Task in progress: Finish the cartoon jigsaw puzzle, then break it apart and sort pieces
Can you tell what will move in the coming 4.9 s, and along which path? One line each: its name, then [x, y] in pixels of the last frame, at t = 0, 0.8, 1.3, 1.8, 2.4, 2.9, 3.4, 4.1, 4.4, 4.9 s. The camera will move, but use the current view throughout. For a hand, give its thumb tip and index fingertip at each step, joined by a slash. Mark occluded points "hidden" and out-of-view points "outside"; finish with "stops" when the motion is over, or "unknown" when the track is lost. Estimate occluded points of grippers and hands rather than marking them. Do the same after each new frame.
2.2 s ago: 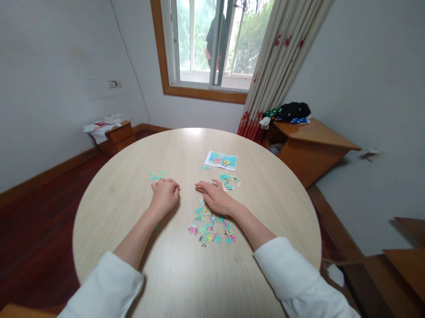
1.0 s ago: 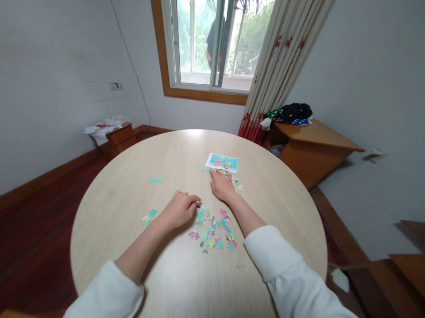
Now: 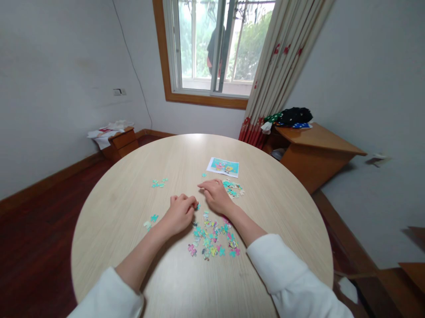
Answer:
teal puzzle piece: [203, 175] [203, 176] [190, 188] [187, 190] [160, 187] [159, 186] hidden hidden hidden hidden
teal puzzle piece: hidden hidden hidden hidden hidden [223, 194] [218, 198] [210, 204] stops
left hand: [191, 206]/[196, 211] [192, 204]/[199, 208] [186, 202]/[192, 202] [183, 201]/[187, 200] [173, 198]/[171, 196] [173, 198]/[171, 195] [175, 198]/[176, 194] [178, 196]/[182, 198] [174, 192]/[178, 199] [174, 194]/[178, 199]
right hand: [205, 190]/[197, 188] [203, 186]/[202, 178] [196, 194]/[188, 189] [197, 196]/[188, 189] [224, 188]/[219, 192] [224, 195]/[221, 192] [217, 197]/[215, 195] [218, 201]/[212, 204] [220, 202]/[210, 203] [220, 201]/[210, 201]

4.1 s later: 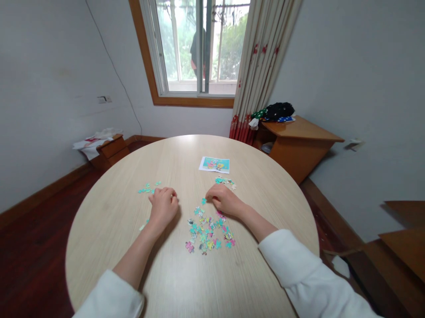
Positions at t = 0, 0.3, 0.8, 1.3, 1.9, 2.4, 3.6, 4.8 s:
teal puzzle piece: [204, 201] [203, 201] [203, 201] [213, 212] [214, 213] [214, 213] hidden hidden
teal puzzle piece: hidden hidden hidden hidden [215, 188] [203, 195] [165, 192] [156, 192]
right hand: [212, 198]/[206, 202] [214, 198]/[204, 201] [213, 198]/[203, 199] [213, 197]/[207, 201] [222, 187]/[215, 190] [217, 192]/[207, 196] [213, 201]/[198, 197] [225, 183]/[218, 181]

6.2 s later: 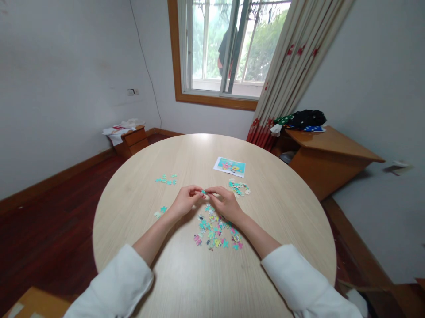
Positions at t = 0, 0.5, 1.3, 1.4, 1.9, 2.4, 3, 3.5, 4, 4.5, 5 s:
teal puzzle piece: [203, 192] [191, 186] [174, 203] stops
teal puzzle piece: hidden hidden hidden hidden hidden hidden [232, 188] [212, 192] [203, 191] [190, 184] [189, 186]
left hand: [206, 194]/[204, 193] [189, 188]/[186, 193] [175, 204]/[165, 205] [175, 205]/[165, 205] [178, 203]/[167, 202] [181, 200]/[167, 199] [180, 185]/[171, 191] [205, 192]/[206, 200] [203, 191]/[200, 199] [192, 184]/[184, 192] [190, 185]/[185, 192]
right hand: [209, 195]/[204, 192] [217, 190]/[213, 184] [217, 190]/[213, 184] [218, 190]/[214, 184] [236, 182]/[231, 178] [231, 186]/[229, 186] [235, 181]/[233, 183] [214, 192]/[209, 193] [213, 193]/[208, 192] [223, 187]/[219, 185] [229, 186]/[225, 183]

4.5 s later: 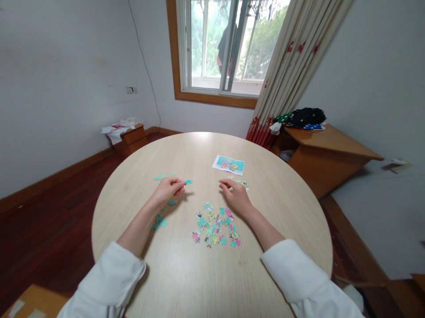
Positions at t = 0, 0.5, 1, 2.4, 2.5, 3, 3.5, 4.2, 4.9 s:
teal puzzle piece: [189, 182] [187, 184] [186, 185] [183, 187] [183, 187] [184, 190] [175, 212] [170, 216] [169, 214]
left hand: [190, 183]/[183, 190] [188, 184]/[184, 190] [187, 182]/[180, 187] [184, 186]/[183, 184] [183, 188]/[183, 185] [183, 189]/[182, 189] [175, 209]/[174, 210] [170, 212]/[168, 213] [180, 198]/[179, 200]
right hand: [222, 185]/[217, 183] [227, 184]/[223, 182] [228, 184]/[224, 182] [227, 185]/[223, 183] [227, 185]/[222, 184] [226, 186]/[222, 184] [226, 185]/[222, 184] [229, 183]/[225, 181] [229, 187]/[230, 186]

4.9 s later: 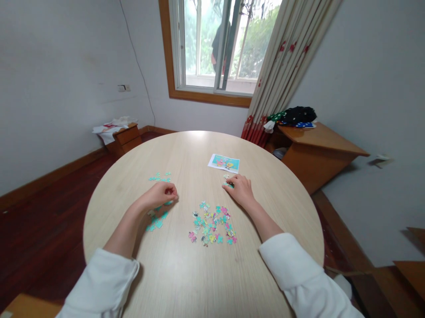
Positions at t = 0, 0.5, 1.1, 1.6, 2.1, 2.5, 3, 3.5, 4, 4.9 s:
teal patterned puzzle piece: hidden hidden [208, 189] [202, 194] [201, 194] [211, 192] [210, 199] stops
teal puzzle piece: hidden hidden hidden [232, 182] [232, 182] [232, 182] [232, 182] [232, 182] [232, 182] [215, 183]
left hand: [176, 198]/[174, 200] [179, 193]/[177, 195] [197, 188]/[199, 195] [201, 193]/[197, 198] [203, 198]/[198, 202] [195, 189]/[189, 196] [192, 186]/[184, 192] [191, 186]/[182, 192] [190, 185]/[182, 191] [196, 189]/[193, 193]
right hand: [224, 185]/[226, 184] [224, 183]/[224, 186] [210, 186]/[205, 188] [203, 196]/[198, 193] [203, 196]/[200, 190] [213, 192]/[209, 191] [211, 198]/[210, 200] [211, 198]/[211, 196] [232, 182]/[234, 181] [216, 183]/[217, 184]

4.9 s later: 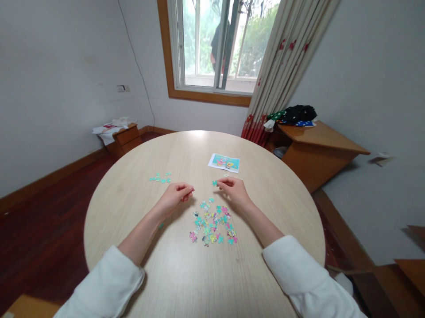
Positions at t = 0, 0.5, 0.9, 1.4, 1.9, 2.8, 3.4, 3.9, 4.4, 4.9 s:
teal puzzle piece: [215, 183] [202, 192] [202, 193] [201, 192] [201, 192] [197, 198] [195, 203] [196, 203] [198, 202] [196, 206]
left hand: [196, 189]/[193, 193] [202, 193]/[199, 197] [201, 193]/[198, 200] [200, 193]/[196, 199] [201, 193]/[198, 195] [195, 197]/[194, 199] [192, 201]/[193, 203] [193, 202]/[193, 205] [194, 200]/[195, 203] [192, 205]/[192, 208]
right hand: [216, 183]/[217, 184] [203, 192]/[204, 195] [203, 191]/[205, 195] [203, 193]/[203, 192] [204, 192]/[203, 193] [215, 184]/[214, 185] [216, 184]/[214, 185] [243, 177]/[238, 176] [240, 180]/[236, 179] [236, 181]/[235, 180]

